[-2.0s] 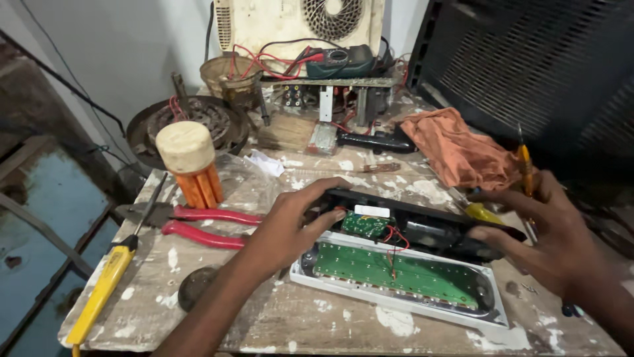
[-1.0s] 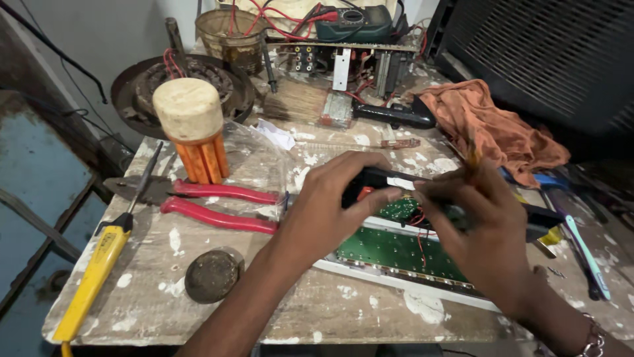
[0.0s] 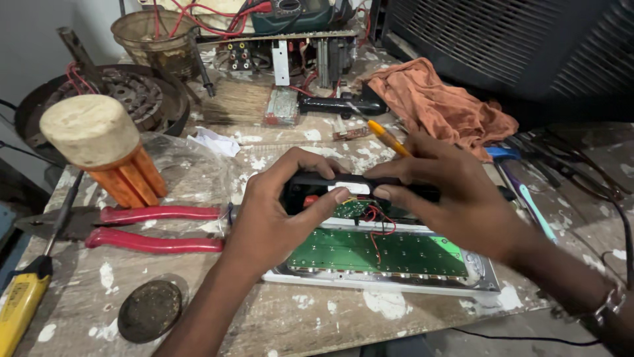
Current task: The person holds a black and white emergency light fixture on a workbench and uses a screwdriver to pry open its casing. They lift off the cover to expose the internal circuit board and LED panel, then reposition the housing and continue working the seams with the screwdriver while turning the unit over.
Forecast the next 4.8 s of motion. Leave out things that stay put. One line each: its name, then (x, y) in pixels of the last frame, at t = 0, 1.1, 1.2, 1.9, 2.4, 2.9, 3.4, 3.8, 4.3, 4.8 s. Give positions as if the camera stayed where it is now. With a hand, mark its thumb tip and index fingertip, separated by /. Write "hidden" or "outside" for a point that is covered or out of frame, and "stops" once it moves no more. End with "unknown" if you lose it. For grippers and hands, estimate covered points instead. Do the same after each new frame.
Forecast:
black light fixture cover: (391, 195) (387, 200) (388, 199) (391, 202) (401, 208) (405, 215) (395, 222) (395, 242) (402, 254) (409, 255)
small orange screwdriver: (388, 138) (435, 154) (445, 142) (399, 150) (504, 161) (477, 157) (450, 166) (469, 178) (490, 192) (497, 196)
left hand: (345, 197)/(328, 178) (341, 200)/(328, 180) (341, 199)/(326, 181) (346, 214)/(327, 195) (343, 226)/(329, 209) (345, 241)/(332, 221) (335, 268)/(342, 234) (311, 290)/(329, 260) (297, 296)/(330, 265) (305, 303)/(333, 269)
right hand: (383, 202)/(371, 178) (385, 211)/(407, 187) (388, 209)/(414, 177) (394, 212)/(395, 182) (484, 226)/(480, 190) (492, 238)/(450, 199) (458, 271)/(440, 198) (454, 311)/(443, 208) (456, 326)/(458, 222) (463, 324)/(460, 218)

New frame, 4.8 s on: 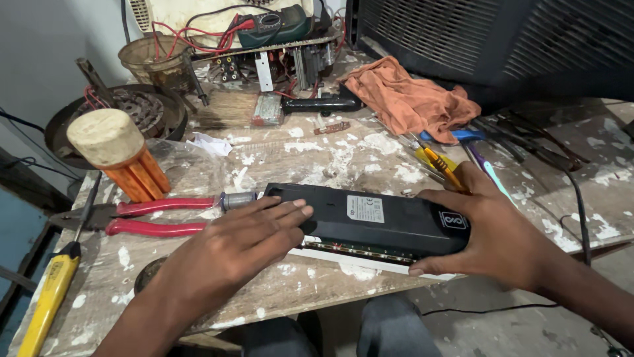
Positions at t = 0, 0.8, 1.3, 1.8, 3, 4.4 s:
black light fixture cover: (365, 219) (368, 218) (362, 214) (359, 216) (341, 221) (359, 227)
small orange screwdriver: (441, 167) (437, 168) (428, 164) (383, 184) (371, 207) (448, 189)
left hand: (274, 256)/(297, 230) (291, 241)/(306, 225) (294, 231)/(303, 221) (285, 245)/(299, 226) (309, 252)/(323, 196) (304, 258)/(326, 205)
right hand: (417, 275)/(417, 190) (423, 275)/(429, 201) (412, 268)/(409, 193) (389, 252)/(390, 190) (383, 255)/(404, 214) (453, 283)/(416, 198)

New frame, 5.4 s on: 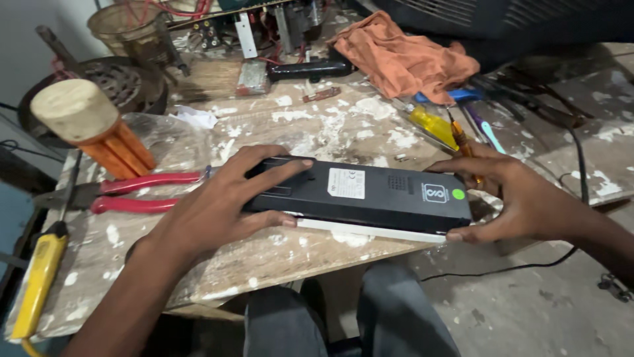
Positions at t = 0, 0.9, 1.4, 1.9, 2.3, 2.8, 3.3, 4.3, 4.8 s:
black light fixture cover: (352, 192) (342, 195) (341, 196) (341, 195) (341, 194) (344, 196) (345, 193) (341, 177) (334, 185)
white light housing with LED panel: (349, 228) (340, 227) (339, 227) (338, 227) (338, 226) (339, 228) (342, 224) (347, 206) (335, 213)
small orange screwdriver: (463, 144) (442, 143) (439, 144) (439, 161) (443, 161) (450, 196) (445, 182) (423, 136) (333, 148)
left hand: (290, 229)/(304, 165) (281, 231)/(290, 168) (273, 228)/(295, 172) (267, 235)/(294, 171) (269, 227)/(293, 174) (274, 228)/(300, 183) (282, 232)/(311, 188) (276, 237)/(282, 180) (284, 236)/(281, 178)
right hand: (453, 243)/(436, 172) (444, 247)/(427, 177) (442, 247)/(433, 180) (446, 245)/(427, 170) (440, 246)/(421, 169) (443, 255)/(422, 201) (450, 225)/(428, 186) (435, 199)/(410, 136) (355, 221)/(340, 148)

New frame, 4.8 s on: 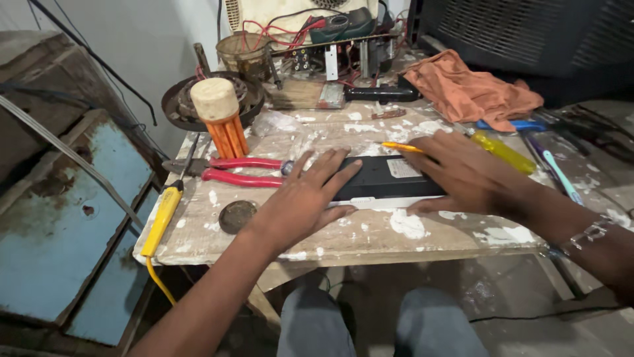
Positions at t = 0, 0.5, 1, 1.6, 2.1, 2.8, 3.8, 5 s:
black light fixture cover: (401, 177) (396, 180) (398, 178) (404, 179) (411, 174) (417, 170) (404, 174) (438, 167)
white light housing with LED panel: (398, 202) (393, 205) (394, 204) (400, 204) (413, 199) (421, 197) (409, 201) (424, 199)
small orange screwdriver: (402, 148) (399, 153) (400, 152) (404, 152) (497, 137) (494, 132) (497, 138) (499, 127)
left hand: (354, 212)/(360, 162) (365, 207)/(359, 160) (365, 207)/(360, 163) (398, 225)/(377, 159) (403, 208)/(382, 152) (428, 211)/(393, 156) (477, 204)/(463, 143) (455, 199)/(433, 169)
right hand: (415, 212)/(408, 150) (409, 212)/(406, 160) (409, 209)/(411, 161) (412, 209)/(414, 157) (491, 167)/(488, 155) (498, 205)/(475, 149) (494, 202)/(490, 148) (502, 195)/(486, 143)

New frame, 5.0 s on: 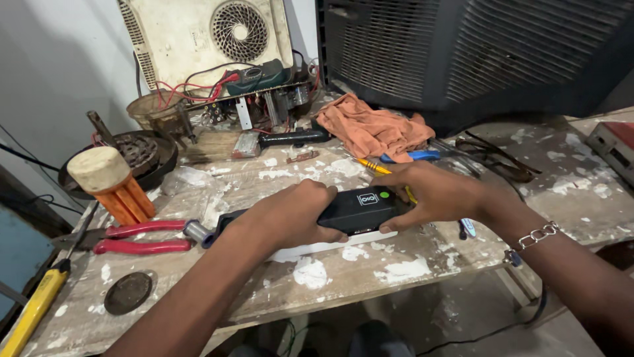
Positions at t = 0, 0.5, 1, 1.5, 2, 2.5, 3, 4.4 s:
black light fixture cover: (327, 213) (321, 209) (323, 190) (319, 179) (293, 193) (297, 207) (293, 211) (299, 220)
white light housing with LED panel: (317, 247) (308, 245) (312, 225) (312, 211) (299, 227) (301, 241) (298, 248) (304, 251)
small orange screwdriver: (376, 168) (380, 154) (345, 154) (318, 145) (322, 161) (324, 180) (319, 183) (335, 193)
left hand: (341, 245)/(324, 214) (343, 232)/(325, 210) (339, 199)/(327, 191) (336, 186)/(324, 187) (263, 215)/(282, 194) (237, 270)/(266, 192) (228, 256)/(252, 205) (235, 272)/(249, 222)
right hand: (385, 235)/(373, 182) (380, 223)/(369, 173) (355, 206)/(345, 173) (330, 198)/(330, 166) (329, 207)/(328, 178) (338, 219)/(337, 191) (339, 231)/(327, 192) (365, 234)/(339, 199)

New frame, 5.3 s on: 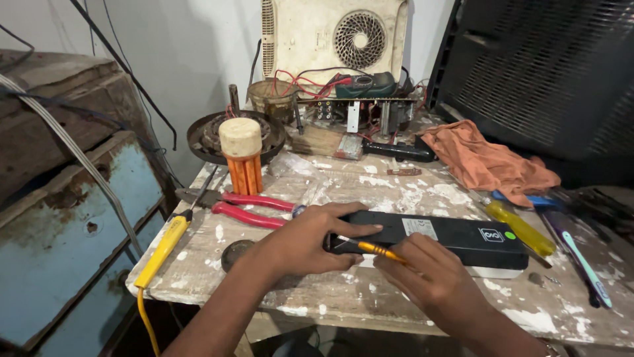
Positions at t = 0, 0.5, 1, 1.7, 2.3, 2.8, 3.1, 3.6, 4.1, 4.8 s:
black light fixture cover: (424, 238) (417, 236) (411, 238) (418, 241) (422, 240) (421, 240) (432, 236) (523, 197) (526, 172) (420, 154)
white light housing with LED panel: (421, 266) (415, 265) (416, 267) (421, 268) (424, 265) (423, 265) (434, 263) (535, 228) (537, 198) (423, 185)
small orange screwdriver: (378, 251) (406, 200) (392, 200) (401, 203) (428, 207) (485, 219) (504, 208) (600, 155) (588, 122) (481, 105)
left hand: (347, 265)/(378, 230) (352, 265)/(376, 230) (357, 271)/(375, 232) (371, 263)/(377, 237) (413, 272)/(398, 220) (482, 278)/(452, 215) (483, 276)/(452, 211) (520, 237)/(500, 170) (513, 211)/(512, 143) (409, 197)/(402, 144)
right hand: (390, 279)/(381, 260) (396, 258)/(392, 218) (389, 269)/(378, 209) (402, 258)/(388, 215) (440, 268)/(418, 213) (502, 280)/(473, 218) (511, 281)/(493, 214) (593, 232)/(598, 178) (575, 220)/(586, 144) (476, 209)/(460, 124)

